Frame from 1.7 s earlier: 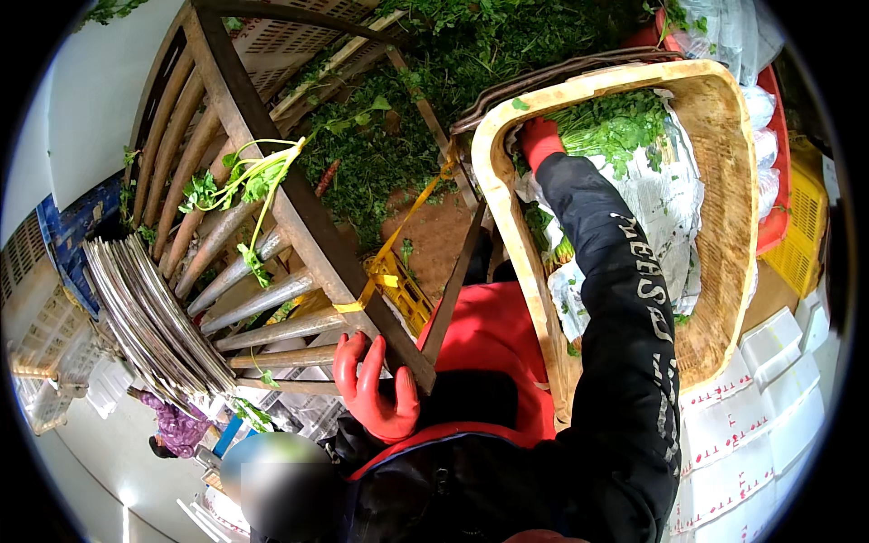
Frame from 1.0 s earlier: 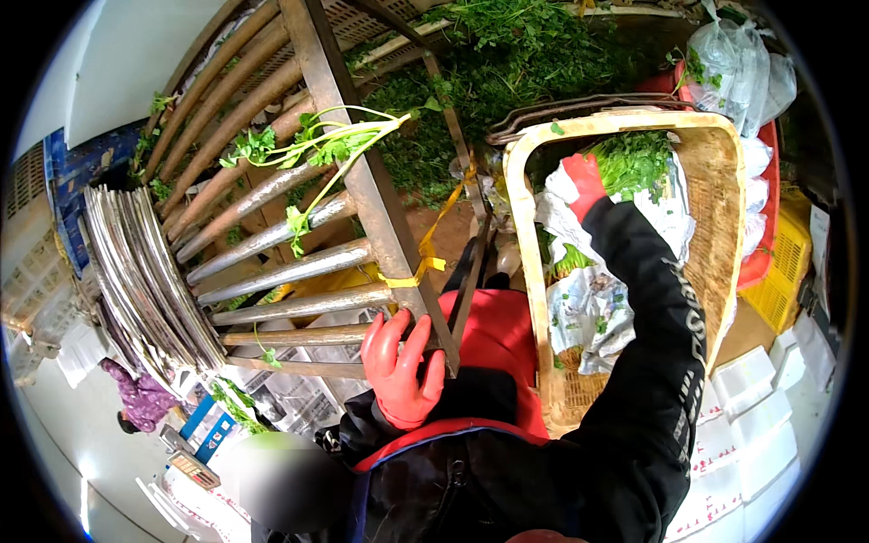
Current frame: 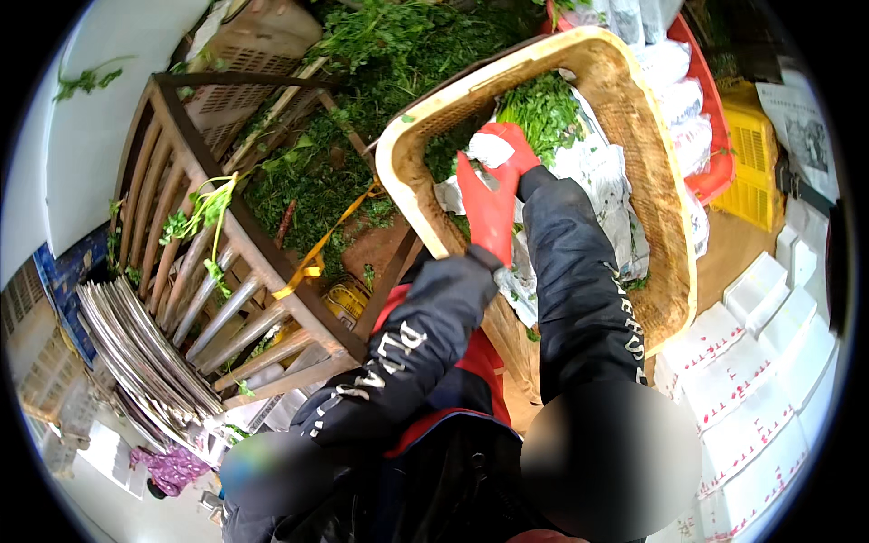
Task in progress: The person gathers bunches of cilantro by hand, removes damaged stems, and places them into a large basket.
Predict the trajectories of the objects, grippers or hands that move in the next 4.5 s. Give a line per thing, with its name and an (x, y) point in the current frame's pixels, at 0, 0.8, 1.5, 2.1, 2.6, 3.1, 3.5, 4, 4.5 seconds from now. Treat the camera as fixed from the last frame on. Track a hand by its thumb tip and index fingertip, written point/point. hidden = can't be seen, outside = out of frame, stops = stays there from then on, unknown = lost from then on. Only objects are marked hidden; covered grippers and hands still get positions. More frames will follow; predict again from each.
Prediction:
cilantro bunch with roots: (540, 113) (540, 113) (541, 114) (657, 106) (616, 138) (691, 167) (595, 240) (270, 310) (280, 296)
crumpled newspaper sheet: (486, 163) (498, 175) (482, 140) (519, 119) (515, 195) (524, 161) (468, 158) stops
loose pale cilantro sprig: (201, 213) (201, 213) (201, 213) (201, 213) (201, 213) (201, 213) (201, 213) (206, 220) (256, 170)
left hand: (509, 172)/(462, 154) (476, 148)/(463, 137) (450, 147)/(461, 135) (431, 161)/(448, 154) (603, 190)/(599, 204) (457, 168)/(459, 176) (575, 427)/(581, 241) (205, 319)/(210, 304) (213, 320)/(197, 307)
right hand: (480, 154)/(474, 148) (490, 165)/(475, 145) (499, 116)/(502, 102) (738, 153)/(735, 131) (719, 212)/(704, 171) (796, 240)/(790, 209) (767, 250)/(684, 173) (200, 243)/(209, 212) (261, 167)/(283, 142)

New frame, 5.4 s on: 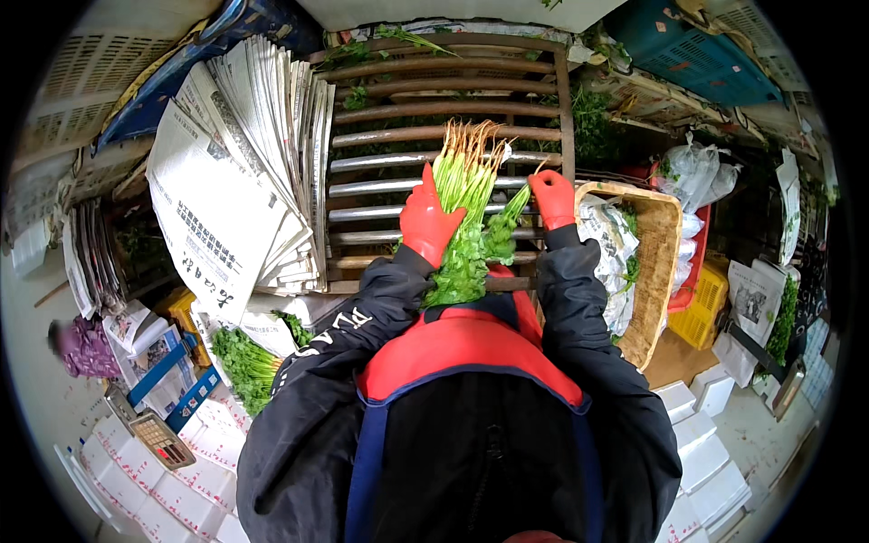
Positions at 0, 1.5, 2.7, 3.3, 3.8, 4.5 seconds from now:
cilantro bunch with roots: (463, 210) (454, 219) (460, 236) (478, 240) (479, 260) (488, 255)
left hand: (461, 212)/(427, 167) (440, 177)/(436, 163) (460, 206)/(471, 191) (469, 196)/(460, 175) (472, 227)/(476, 203) (490, 214)/(489, 204)
right hand: (527, 176)/(531, 183) (463, 178)/(458, 167) (473, 180)/(467, 165) (473, 164)/(463, 162) (494, 204)/(490, 203) (521, 192)/(516, 186)

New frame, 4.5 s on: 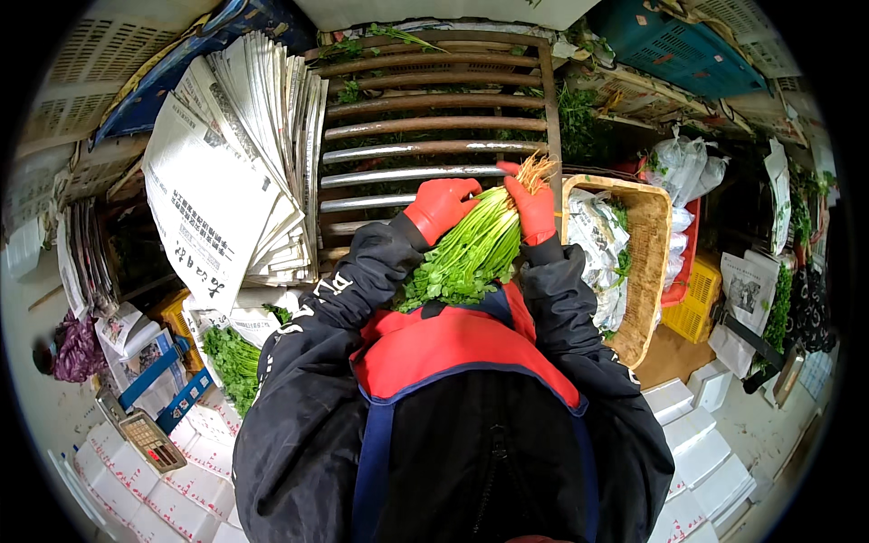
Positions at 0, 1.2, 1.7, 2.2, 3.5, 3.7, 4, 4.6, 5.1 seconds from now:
cilantro bunch with roots: (478, 242) (537, 203) (510, 213) (332, 358) (219, 336) (218, 334) (228, 332) (234, 347) (252, 331)
left hand: (479, 202)/(478, 192) (545, 199)/(561, 154) (545, 228)/(518, 171) (349, 343)/(311, 335) (271, 323)/(253, 319) (276, 320)/(256, 317) (281, 318)/(265, 313) (249, 335)/(238, 327) (256, 321)/(250, 316)
right hand: (508, 178)/(504, 173) (533, 106)/(537, 124) (496, 130)/(498, 132) (393, 351)/(339, 311) (248, 323)/(250, 326) (244, 333)/(245, 339) (222, 333)/(207, 322) (220, 316)/(210, 315) (277, 323)/(262, 315)

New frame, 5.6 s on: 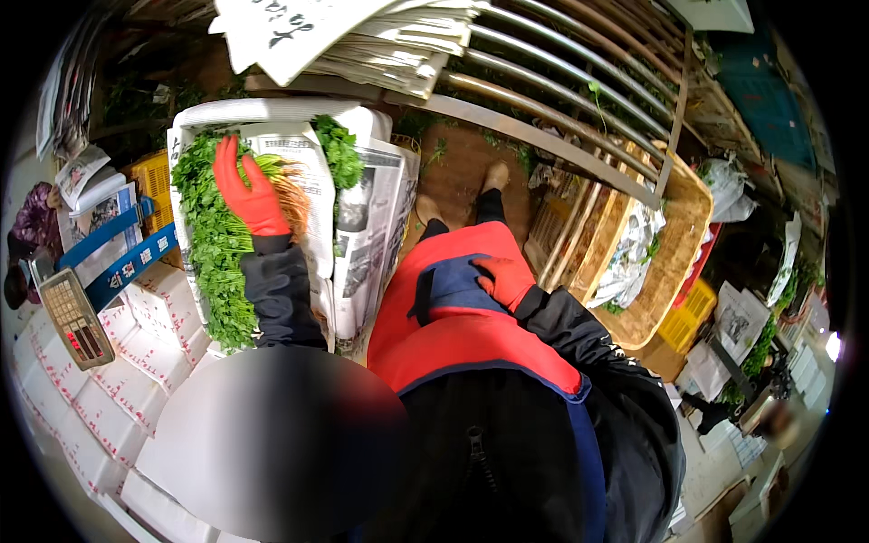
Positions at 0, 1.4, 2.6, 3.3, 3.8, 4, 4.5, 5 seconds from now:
crumpled newspaper sheet: (638, 228) (638, 228) (638, 228) (638, 228) (638, 228) (638, 228) (638, 228) (631, 194)
damp newspaper sheet with leaf scraps: (618, 278) (618, 278) (618, 278) (618, 278) (609, 269) (606, 272) (596, 291) (596, 291)
small cilantro sprig: hidden hidden (671, 255) (671, 255) (671, 255) (671, 255) (645, 256) (659, 314)
left hand: (259, 155)/(240, 138) (353, 128)/(327, 111) (595, 112)/(603, 88) (587, 106)/(599, 84) (584, 97)/(588, 74) (584, 97)/(585, 74) (660, 230)/(680, 219) (616, 233)/(619, 229)
right hand: (478, 278)/(473, 260) (554, 260)/(556, 248) (507, 284)/(506, 280) (586, 257)/(586, 252) (621, 217)/(620, 217) (595, 247)/(604, 240) (601, 253)/(610, 264) (612, 307)/(609, 309)

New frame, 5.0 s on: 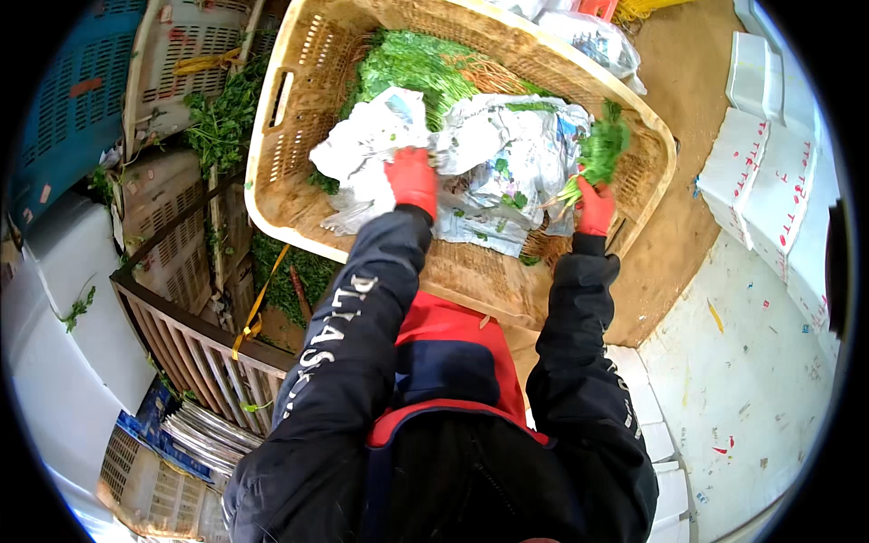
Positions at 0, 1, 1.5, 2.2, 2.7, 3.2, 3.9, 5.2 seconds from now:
small cilantro sprig: (599, 152) (458, 129) (446, 187) hidden hidden hidden hidden hidden
large leafy cilantro bunch: (414, 75) (414, 75) (378, 145) (404, 132) (417, 133) (418, 129) (418, 107) (395, 128)
left hand: (440, 172)/(437, 157) (480, 191)/(483, 196) (395, 213)/(421, 224) (453, 126)/(453, 104) (447, 139)/(450, 110) (450, 138)/(450, 104) (457, 136)/(476, 125) (418, 179)/(433, 159)
right hand: (580, 177)/(586, 173) (476, 163)/(477, 158) (485, 201)/(486, 184) (455, 139)/(459, 127) (483, 128)/(491, 116) (484, 143)/(491, 138) (454, 178)/(466, 168) (436, 186)/(438, 188)

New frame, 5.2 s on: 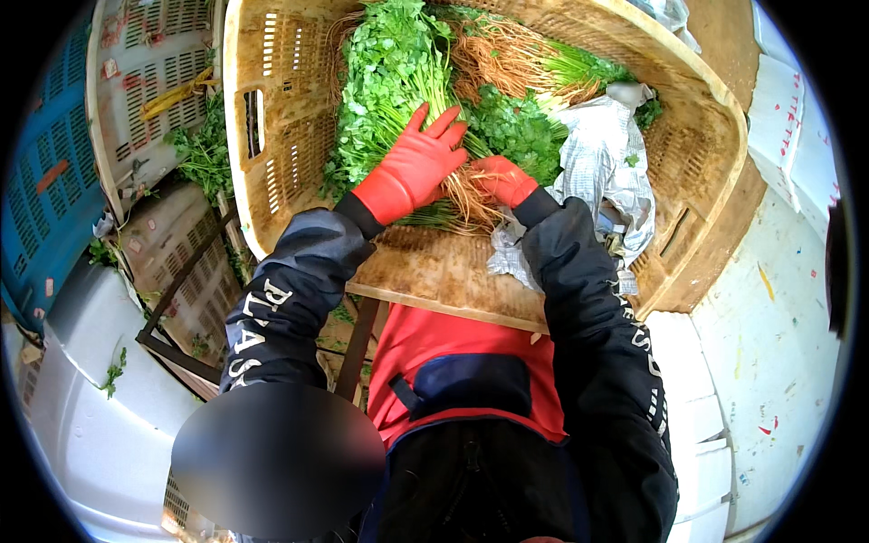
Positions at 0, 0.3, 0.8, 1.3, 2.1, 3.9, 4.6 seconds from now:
large leafy cilantro bunch: (407, 115) (411, 108) (386, 90) (78, 395) outside (297, 463) (278, 467)
single cilantro stalk with long root: hidden hidden hidden hidden hidden (218, 412) (269, 471)
left hand: (442, 181)/(456, 154) (446, 183)/(448, 168) (410, 157)/(406, 142) (61, 344)/(79, 321) outside (241, 434)/(249, 430) (263, 481)/(269, 478)
right hand: (466, 182)/(469, 182) (477, 188)/(471, 185) (422, 174)/(436, 138) (435, 164)/(446, 134) (327, 244)/(309, 241) (256, 440)/(252, 414) (290, 491)/(282, 474)

